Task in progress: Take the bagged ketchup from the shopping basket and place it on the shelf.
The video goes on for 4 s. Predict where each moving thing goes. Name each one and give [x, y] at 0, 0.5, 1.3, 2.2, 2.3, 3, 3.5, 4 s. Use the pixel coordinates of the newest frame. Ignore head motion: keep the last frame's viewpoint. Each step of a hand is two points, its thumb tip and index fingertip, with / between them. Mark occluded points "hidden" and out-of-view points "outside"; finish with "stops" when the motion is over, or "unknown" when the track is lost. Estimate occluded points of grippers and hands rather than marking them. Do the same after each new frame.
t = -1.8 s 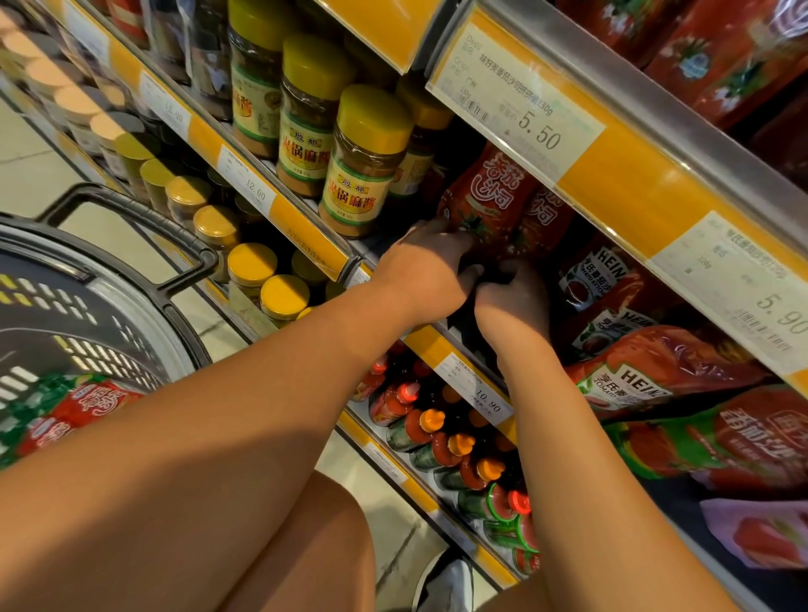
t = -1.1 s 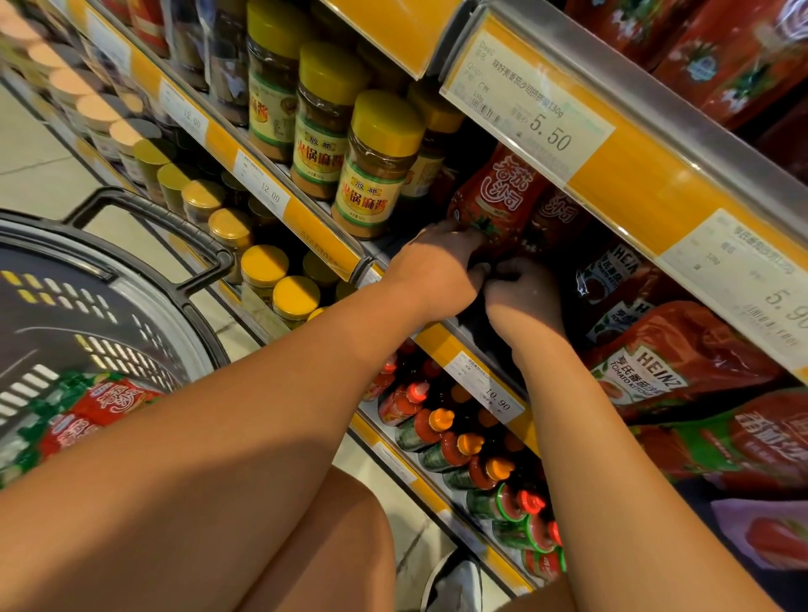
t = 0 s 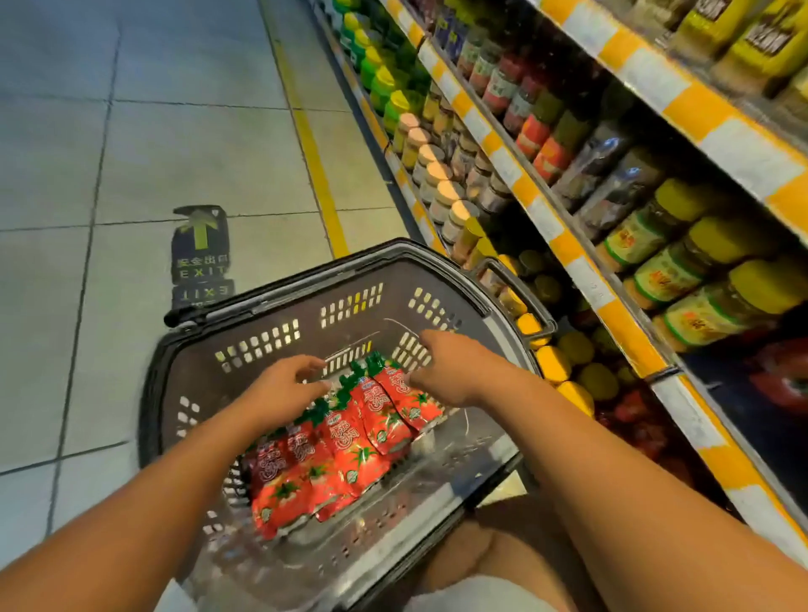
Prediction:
red ketchup pouch with green cap: [274, 482] [285, 485] [292, 461] [304, 421] [305, 399] [424, 386] [703, 473] [666, 460]
red ketchup pouch with green cap: [409, 395] [390, 378] [396, 388] [383, 387] [387, 377] [776, 478] [799, 468] [803, 443]
left hand: [330, 387]/[326, 369] [294, 427]/[281, 443] [296, 455]/[282, 467] [300, 420]/[295, 421] [310, 400]/[303, 395] [411, 310]/[379, 286] [643, 365]/[590, 326] [623, 425]/[622, 376]
right hand: [406, 373]/[419, 341] [404, 408]/[406, 413] [402, 412]/[410, 408] [390, 381]/[394, 371] [398, 367]/[402, 360] [767, 516]/[752, 474] [748, 499]/[734, 437] [781, 435]/[765, 421]

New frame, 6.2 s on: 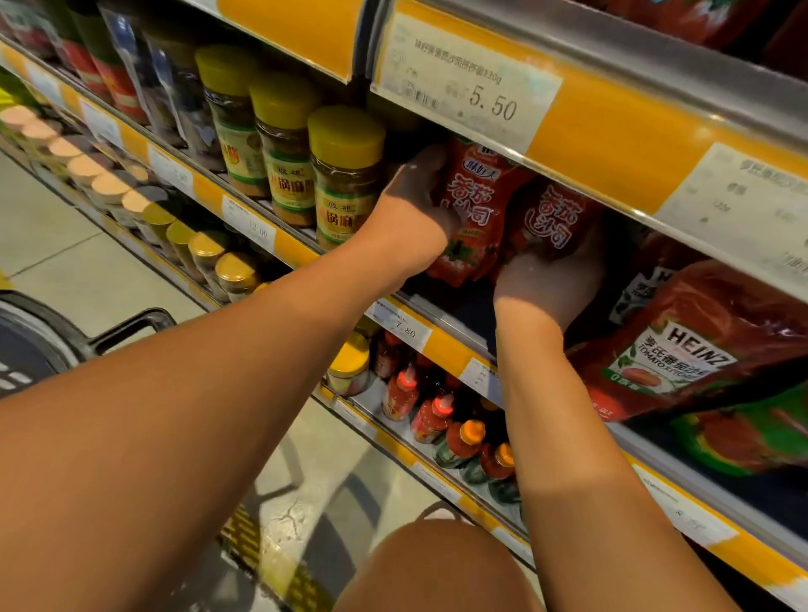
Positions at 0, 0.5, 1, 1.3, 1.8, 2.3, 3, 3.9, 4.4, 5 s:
red ketchup pouch with green cap: hidden hidden [469, 203] [458, 219] [458, 219] hidden hidden hidden hidden hidden
red ketchup pouch with green cap: hidden hidden hidden hidden [26, 558] [26, 558] [61, 532] [59, 532] [34, 542] outside

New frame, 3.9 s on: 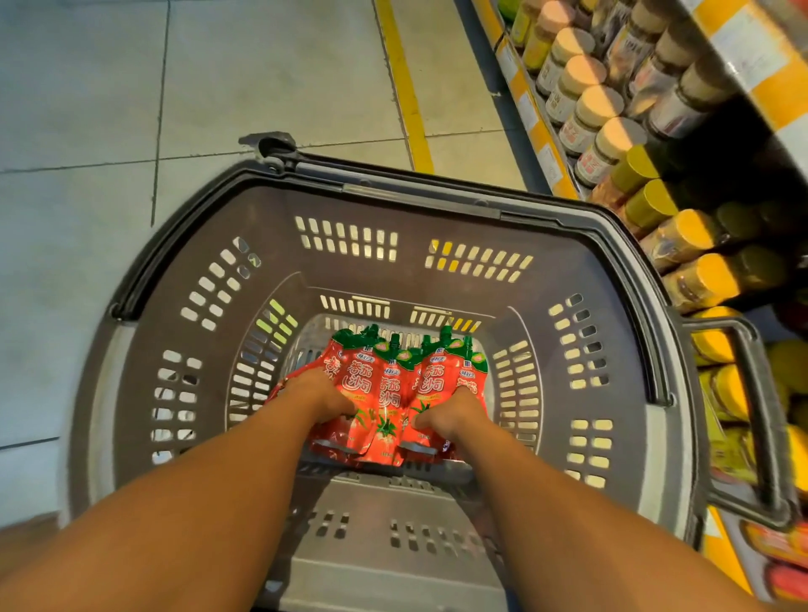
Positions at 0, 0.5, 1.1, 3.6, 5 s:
red ketchup pouch with green cap: [352, 397] [364, 391] [361, 346] outside outside
red ketchup pouch with green cap: [431, 395] [424, 395] [514, 377] outside outside
left hand: [361, 414]/[334, 400] [372, 404]/[356, 388] [373, 351]/[357, 354] outside outside
right hand: [412, 428]/[433, 410] [413, 397]/[427, 401] [503, 358]/[532, 372] outside outside

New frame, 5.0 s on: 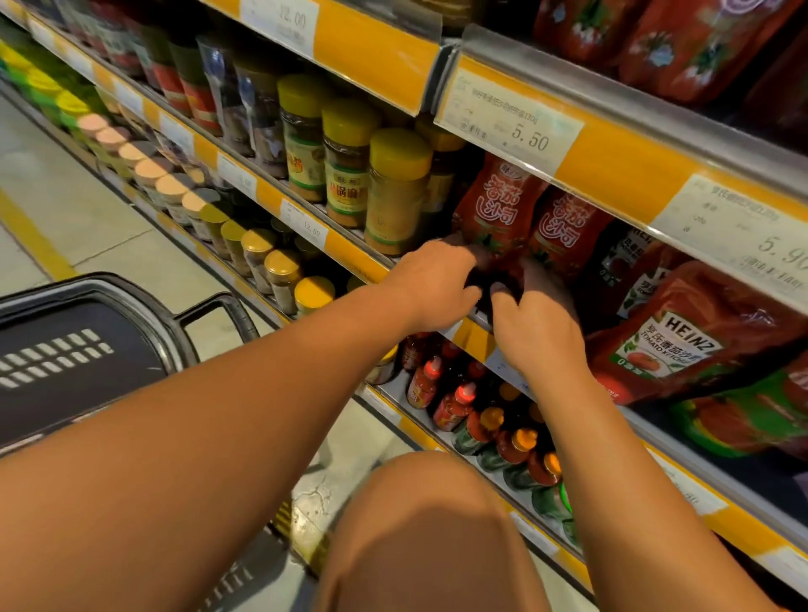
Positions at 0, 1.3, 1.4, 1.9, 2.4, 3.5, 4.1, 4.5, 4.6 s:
red ketchup pouch with green cap: [562, 231] hidden hidden hidden hidden hidden hidden [553, 259] [553, 259]
red ketchup pouch with green cap: [59, 523] [59, 523] [59, 523] [147, 471] [177, 462] [114, 471] [9, 380] [147, 312] [229, 314]
left hand: [479, 288]/[480, 265] outside outside outside outside outside outside outside outside/[14, 343]
right hand: [499, 283]/[520, 266] [5, 457]/[60, 449] [50, 461]/[81, 458] [130, 474]/[141, 476] [155, 496]/[198, 460] [105, 496]/[131, 460] [12, 402]/[52, 364] [148, 312]/[182, 298] [234, 306]/[255, 302]

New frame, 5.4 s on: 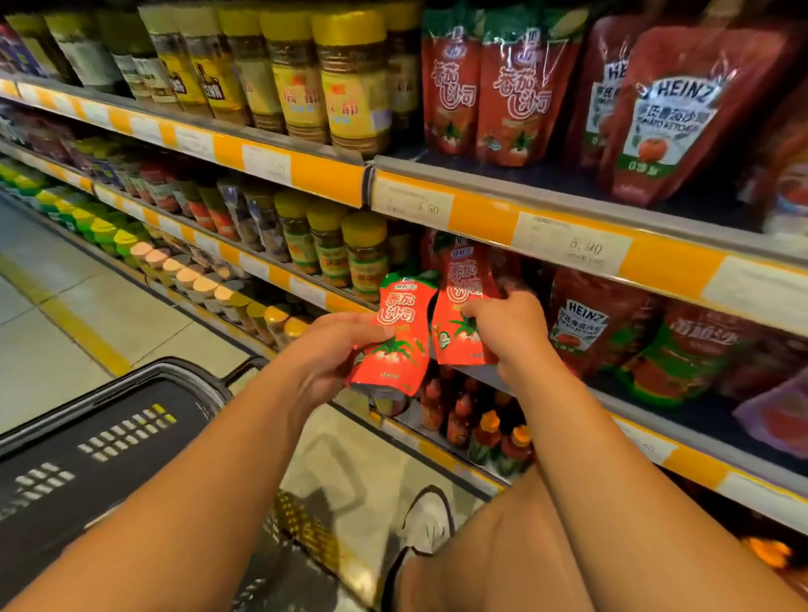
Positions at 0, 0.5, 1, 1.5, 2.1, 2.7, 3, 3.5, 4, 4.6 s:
red ketchup pouch with green cap: [396, 336] [428, 276] [438, 273] stops
red ketchup pouch with green cap: [463, 305] [492, 284] stops
left hand: [392, 337]/[394, 330] [426, 295]/[421, 260] [430, 285]/[427, 253] [433, 283]/[424, 251] [394, 312]/[380, 280] [89, 463]/[94, 419] outside/[0, 501] [73, 540]/[74, 541] [120, 594]/[113, 608] outside
right hand: [463, 310]/[468, 305] [495, 297]/[507, 265] [486, 293]/[513, 270] [486, 274]/[511, 266] [462, 326]/[495, 309] [165, 446]/[177, 396] [77, 525]/[89, 472] [123, 520]/[134, 512] [184, 563]/[183, 565] [193, 585]/[200, 568]

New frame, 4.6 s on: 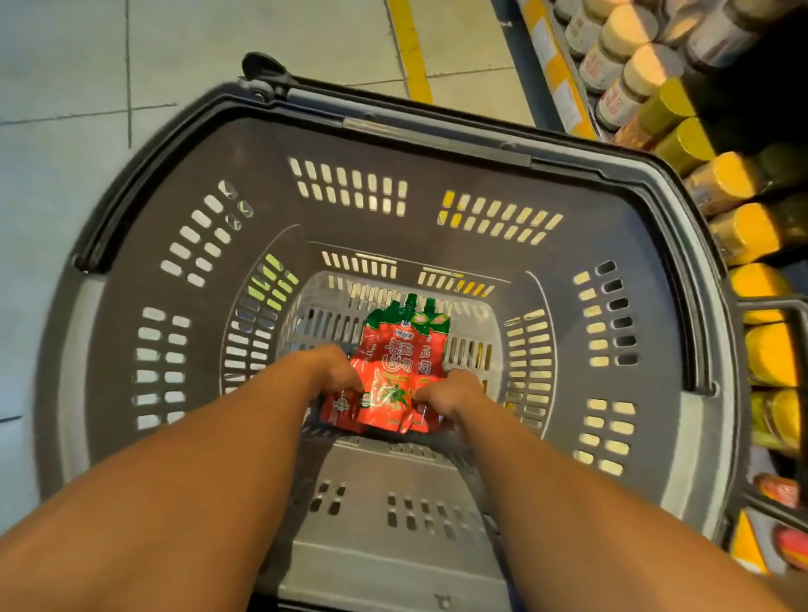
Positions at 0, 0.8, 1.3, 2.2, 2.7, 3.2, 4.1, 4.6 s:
red ketchup pouch with green cap: [353, 379] [355, 375] [349, 375] [475, 374] hidden hidden outside outside
red ketchup pouch with green cap: [429, 372] [435, 370] [452, 390] [717, 402] hidden outside outside outside
left hand: [360, 387]/[348, 377] [360, 373]/[364, 372] [361, 367]/[343, 370] [468, 382]/[459, 325] unknown
right hand: [412, 404]/[421, 390] [424, 398]/[432, 387] [458, 407]/[466, 403] [784, 523]/[770, 466] unknown

